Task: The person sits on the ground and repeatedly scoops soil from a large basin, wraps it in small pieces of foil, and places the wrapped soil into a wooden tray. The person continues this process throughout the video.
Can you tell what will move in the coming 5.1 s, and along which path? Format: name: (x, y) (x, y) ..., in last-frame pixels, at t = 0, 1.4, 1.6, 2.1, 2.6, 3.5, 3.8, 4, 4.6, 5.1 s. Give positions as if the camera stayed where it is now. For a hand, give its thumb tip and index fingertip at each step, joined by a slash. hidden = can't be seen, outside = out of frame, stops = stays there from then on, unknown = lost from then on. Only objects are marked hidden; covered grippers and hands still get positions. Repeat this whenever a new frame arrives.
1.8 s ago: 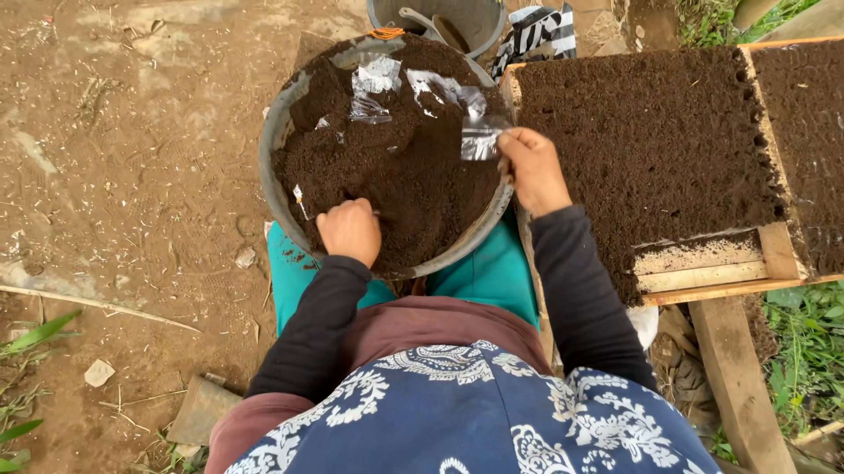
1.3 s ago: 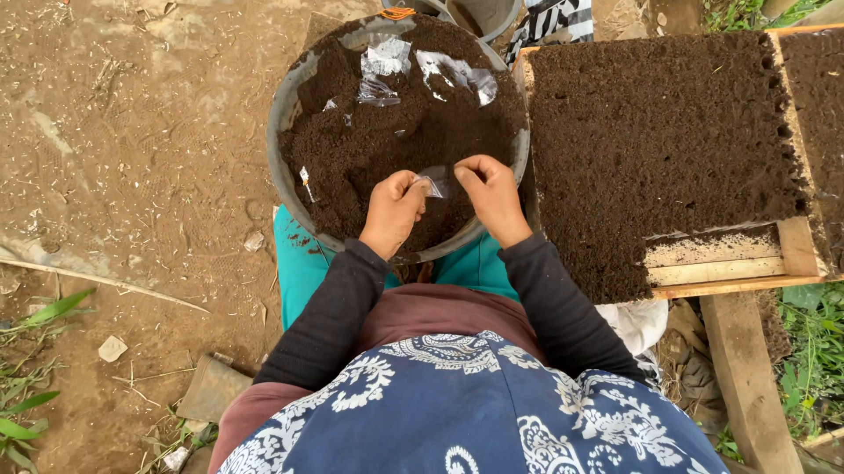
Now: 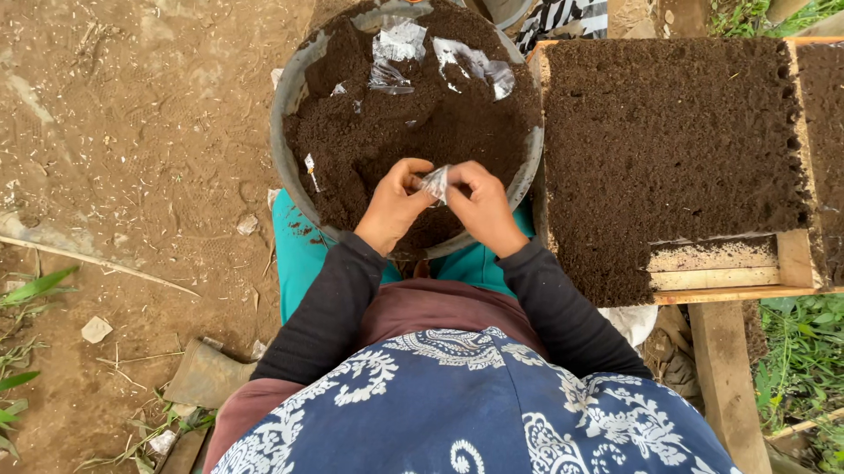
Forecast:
small clear plastic bag: (435, 183) (425, 170) (426, 172) (427, 184) (386, 184) (393, 178) (375, 172) (375, 183) (400, 166) (739, 247)
left hand: (436, 185)/(431, 168) (416, 184)/(401, 182) (417, 184)/(428, 167) (422, 178)/(426, 166) (373, 140)/(399, 161) (370, 144)/(387, 159) (352, 149)/(371, 166) (350, 143)/(372, 165) (354, 144)/(390, 146) (404, 181)/(400, 185)
right hand: (445, 188)/(440, 185) (438, 118)/(436, 97) (441, 141)/(440, 114) (442, 200)/(433, 194) (435, 211)/(433, 186) (419, 183)/(398, 163) (410, 171)/(411, 150) (400, 212)/(391, 194) (401, 175)/(410, 156) (717, 232)/(732, 247)

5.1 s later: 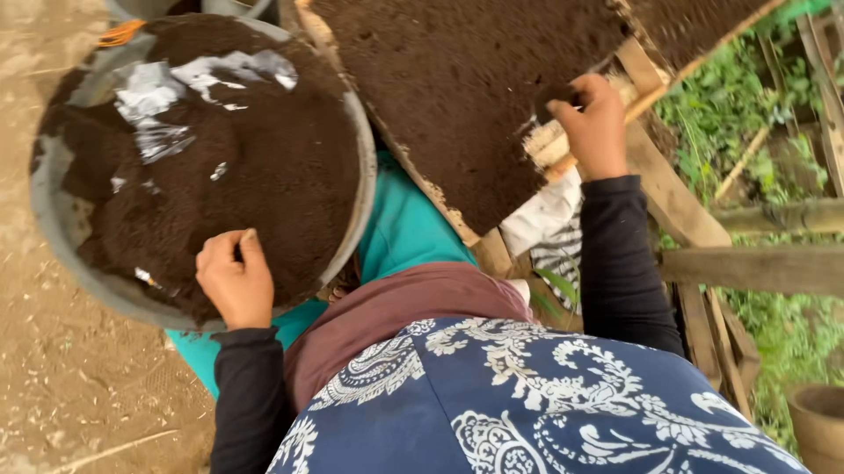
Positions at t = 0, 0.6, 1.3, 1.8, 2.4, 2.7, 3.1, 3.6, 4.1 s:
small clear plastic bag: (575, 101) (543, 167) hidden hidden hidden hidden hidden hidden hidden
small clear plastic bag: hidden hidden (145, 139) (217, 182) (281, 239) (286, 243) (276, 231) (277, 227) (262, 243)
left hand: (247, 234)/(248, 240) (241, 234)/(247, 238) (249, 251)/(254, 251) (213, 220)/(218, 208) (269, 241)/(272, 236) (271, 243)/(274, 242) (253, 234)/(263, 230) (274, 239)/(282, 235) (255, 242)/(271, 237)
right hand: (552, 98)/(569, 105) (548, 175)/(533, 158) (172, 144)/(146, 107) (229, 182)/(229, 182) (277, 231)/(277, 232) (286, 232)/(284, 234) (284, 209)/(285, 219) (285, 204)/(289, 214) (271, 215)/(305, 130)

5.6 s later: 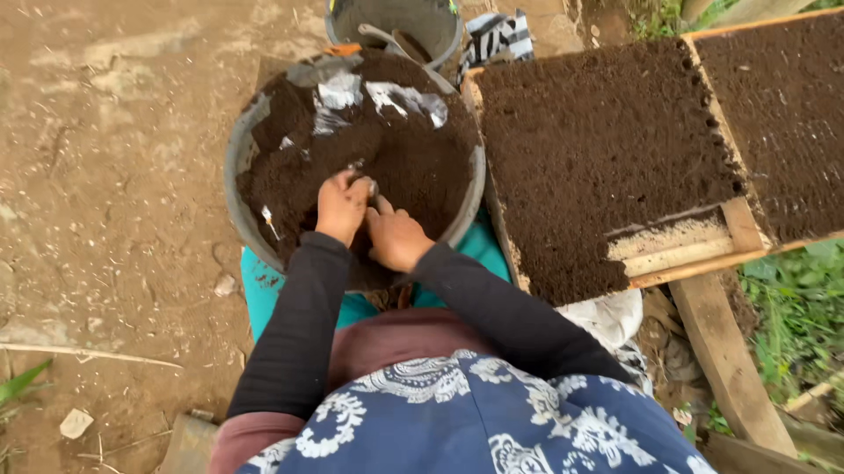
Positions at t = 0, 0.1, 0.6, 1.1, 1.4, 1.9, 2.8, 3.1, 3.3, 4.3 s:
small clear plastic bag: (371, 192) (374, 179) (375, 181) (362, 181) (381, 221) (381, 220) (385, 217) (375, 225) stops
left hand: (368, 188)/(369, 189) (379, 194)/(376, 192) (372, 193)/(368, 194) (347, 192)/(349, 193) (374, 233)/(383, 229) (368, 228)/(373, 227) (374, 226)/(379, 226) (370, 223)/(377, 229) (373, 217)/(378, 229) (364, 216)/(372, 202)
right hand: (369, 253)/(369, 215) (388, 237)/(386, 229) (386, 214)/(378, 202) (383, 228)/(376, 207) (383, 209)/(389, 180) (385, 220)/(388, 221) (398, 207)/(396, 210) (401, 205)/(398, 204) (378, 227)/(377, 220) (380, 216)/(378, 218)

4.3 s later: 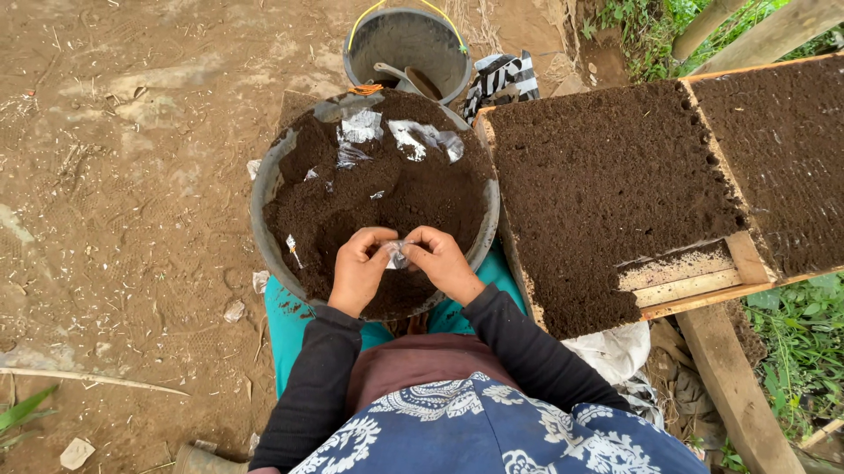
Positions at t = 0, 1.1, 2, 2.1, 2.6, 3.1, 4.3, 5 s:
small clear plastic bag: (397, 254) (345, 221) (398, 226) (398, 228) (373, 225) (379, 224) (361, 242) (347, 239)
left hand: (388, 245)/(395, 232) (328, 210)/(337, 204) (393, 232)/(381, 232) (392, 232)/(384, 238) (361, 220)/(368, 209) (367, 223)/(366, 212) (325, 224)/(352, 227) (320, 221)/(339, 236)
right hand: (403, 246)/(401, 247) (392, 223)/(393, 215) (408, 179)/(409, 177) (404, 193)/(396, 172) (391, 271)/(391, 242) (399, 203)/(386, 189) (387, 188)/(391, 175) (372, 238)/(367, 214)

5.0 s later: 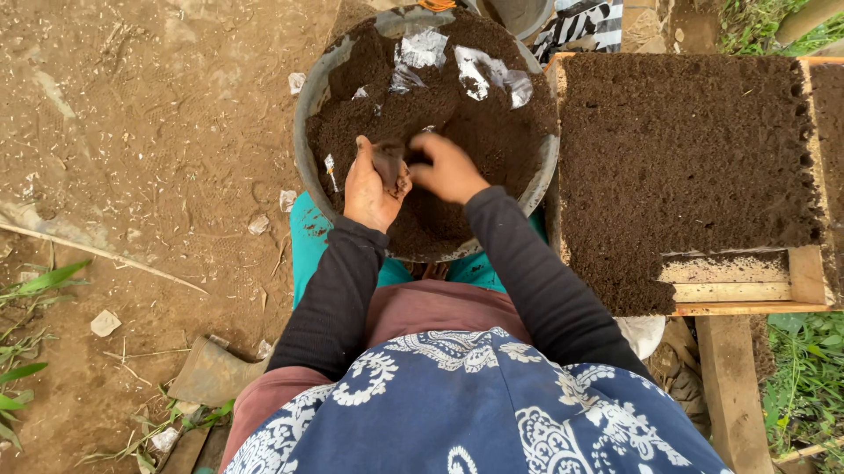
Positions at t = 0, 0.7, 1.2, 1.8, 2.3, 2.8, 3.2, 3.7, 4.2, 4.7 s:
small clear plastic bag: (388, 165) (410, 164) (728, 227) (673, 261) hidden hidden hidden hidden hidden hidden
small clear plastic bag: hidden hidden hidden hidden hidden (472, 141) (461, 185) (441, 189) (444, 198) (407, 167)
left hand: (363, 139)/(381, 159) (366, 134)/(399, 141) (385, 154)/(396, 159) (401, 159)/(401, 169) (393, 169)/(398, 177) (391, 168)/(404, 177) (459, 187)/(458, 188) (437, 189)/(442, 200) (446, 194)/(432, 171) (389, 164)/(392, 142)
right hand: (411, 170)/(411, 144) (407, 154)/(432, 126) (705, 215)/(728, 212) (661, 247)/(664, 251) (464, 135)/(465, 137) (476, 141)/(477, 140) (482, 186)/(480, 182) (466, 176)/(468, 169) (457, 192)/(451, 185) (423, 207)/(424, 176)

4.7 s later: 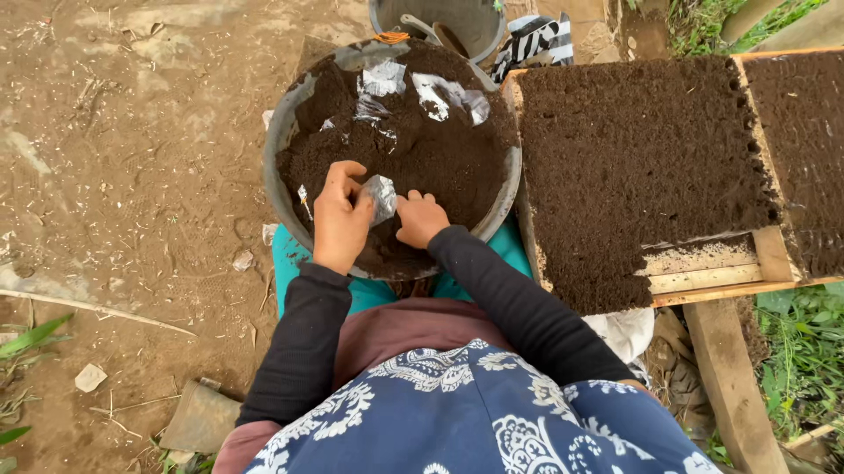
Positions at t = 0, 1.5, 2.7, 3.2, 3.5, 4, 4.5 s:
small clear plastic bag: (378, 199) (402, 194) (375, 201) (357, 151) (366, 142) (377, 151) (374, 169)
left hand: (362, 198)/(362, 177) (402, 189)/(403, 185) (339, 180)/(367, 184) (331, 128)/(345, 143) (338, 121)/(353, 133) (349, 131)/(362, 145) (349, 151)/(358, 166)
right hand: (402, 233)/(400, 203) (415, 213)/(408, 203) (389, 168)/(380, 147) (406, 201)/(393, 184) (368, 253)/(347, 211) (375, 255)/(350, 214) (392, 258)/(378, 244)

